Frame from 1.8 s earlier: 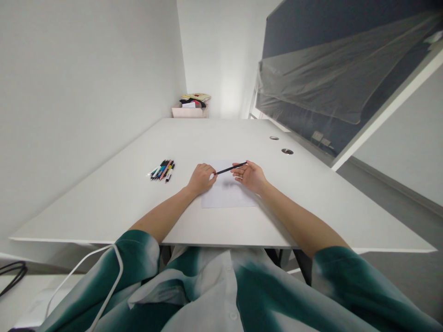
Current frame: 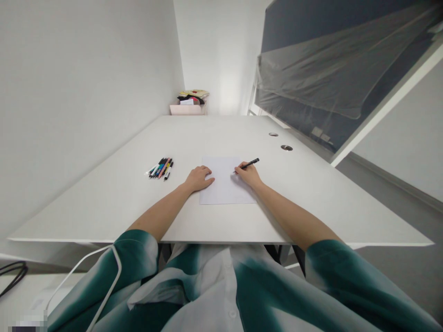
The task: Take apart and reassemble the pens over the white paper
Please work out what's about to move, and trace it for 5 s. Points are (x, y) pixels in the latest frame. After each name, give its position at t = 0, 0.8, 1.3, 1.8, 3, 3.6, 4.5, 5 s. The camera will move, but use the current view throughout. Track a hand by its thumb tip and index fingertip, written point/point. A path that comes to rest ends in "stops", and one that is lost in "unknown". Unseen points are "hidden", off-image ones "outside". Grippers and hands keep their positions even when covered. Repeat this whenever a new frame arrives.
black pen: (246, 165) (244, 166) (250, 164) (237, 169) (230, 167) (225, 175) (221, 181) (235, 172)
left hand: (213, 179)/(211, 175) (213, 178)/(211, 174) (212, 177)/(212, 172) (221, 176)/(223, 176) (214, 173)/(215, 174) (210, 172)/(211, 173) (209, 171)/(211, 171) (211, 176)/(208, 173)
right hand: (236, 168)/(237, 171) (234, 170)/(235, 173) (235, 165)/(237, 167) (226, 170)/(226, 173) (247, 156)/(229, 165) (230, 175)/(226, 174) (221, 183)/(215, 179) (232, 174)/(230, 171)

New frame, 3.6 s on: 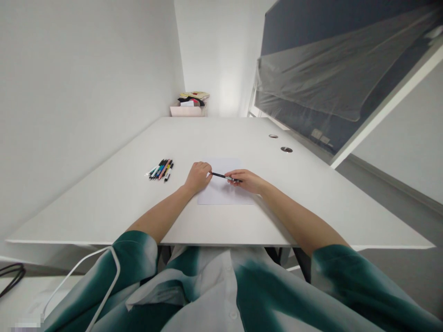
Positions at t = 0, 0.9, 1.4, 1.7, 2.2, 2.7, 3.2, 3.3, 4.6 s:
black pen: (225, 177) (221, 183) (235, 173) (261, 168) (270, 171) (271, 171) (275, 173) stops
right hand: (230, 177)/(226, 176) (222, 185)/(215, 180) (232, 175)/(230, 173) (259, 171)/(258, 169) (270, 171)/(269, 171) (271, 173)/(270, 172) (273, 174)/(273, 174) (275, 173)/(275, 173) (236, 177)/(235, 173)

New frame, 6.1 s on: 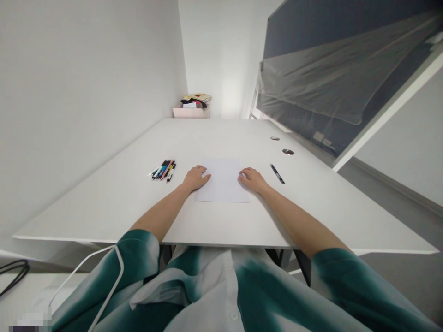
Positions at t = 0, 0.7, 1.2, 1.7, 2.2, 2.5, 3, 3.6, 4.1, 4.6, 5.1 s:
white pen with black grip: (172, 173) (172, 173) (175, 168) (211, 170) (222, 169) (225, 171) stops
left hand: (208, 175)/(206, 170) (172, 165)/(169, 166) (177, 169)/(174, 169) (209, 167)/(210, 170) (214, 168)/(214, 168) (212, 170)/(211, 170) stops

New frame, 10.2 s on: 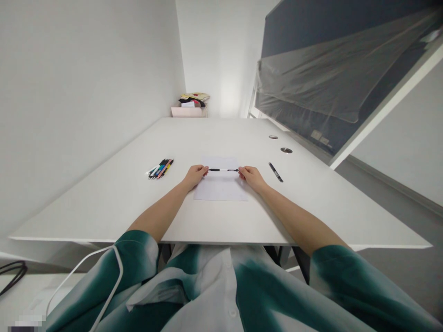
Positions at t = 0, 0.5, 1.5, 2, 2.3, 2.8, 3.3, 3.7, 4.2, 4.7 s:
white pen with black grip: (224, 170) (224, 170) (227, 172) (227, 174) (227, 175) (229, 173) (228, 173) (228, 176) stops
left hand: (210, 166)/(207, 174) (210, 166)/(207, 174) (213, 172)/(211, 174) (216, 169)/(211, 177) (215, 168)/(211, 177) (215, 173)/(216, 172) (214, 171)/(213, 177) (215, 170)/(212, 181) (217, 175)/(219, 176) (217, 176)/(219, 173)
right hand: (237, 167)/(239, 175) (237, 167)/(239, 175) (233, 174)/(233, 175) (233, 172)/(234, 182) (232, 173)/(234, 181) (235, 171)/(236, 179) (232, 174)/(232, 177) (231, 178)/(228, 176) stops

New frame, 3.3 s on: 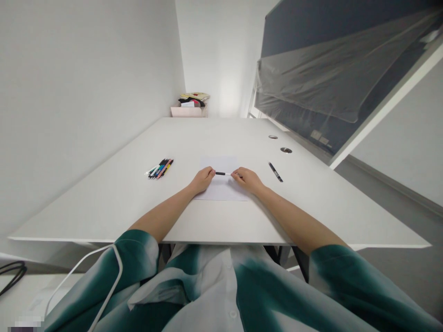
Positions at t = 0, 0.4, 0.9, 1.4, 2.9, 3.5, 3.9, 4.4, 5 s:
white pen with black grip: (228, 173) (228, 175) (230, 174) (231, 175) (230, 173) (235, 172) (240, 169) (230, 174) (229, 175)
thin ink refill: hidden hidden hidden hidden (217, 172) (215, 169) (208, 165) (215, 171) (217, 173)
left hand: (214, 171)/(213, 177) (215, 169)/(212, 181) (217, 174)/(219, 176) (217, 176)/(219, 173) (215, 174)/(217, 173) (208, 171)/(209, 171) (202, 168)/(203, 168) (209, 172)/(211, 172) (213, 174)/(215, 174)
right hand: (232, 174)/(232, 177) (231, 178)/(227, 176) (231, 176)/(228, 174) (232, 177)/(229, 175) (230, 175)/(227, 174) (235, 174)/(232, 173) (241, 171)/(237, 169) (233, 175)/(228, 174) (227, 176)/(223, 174)

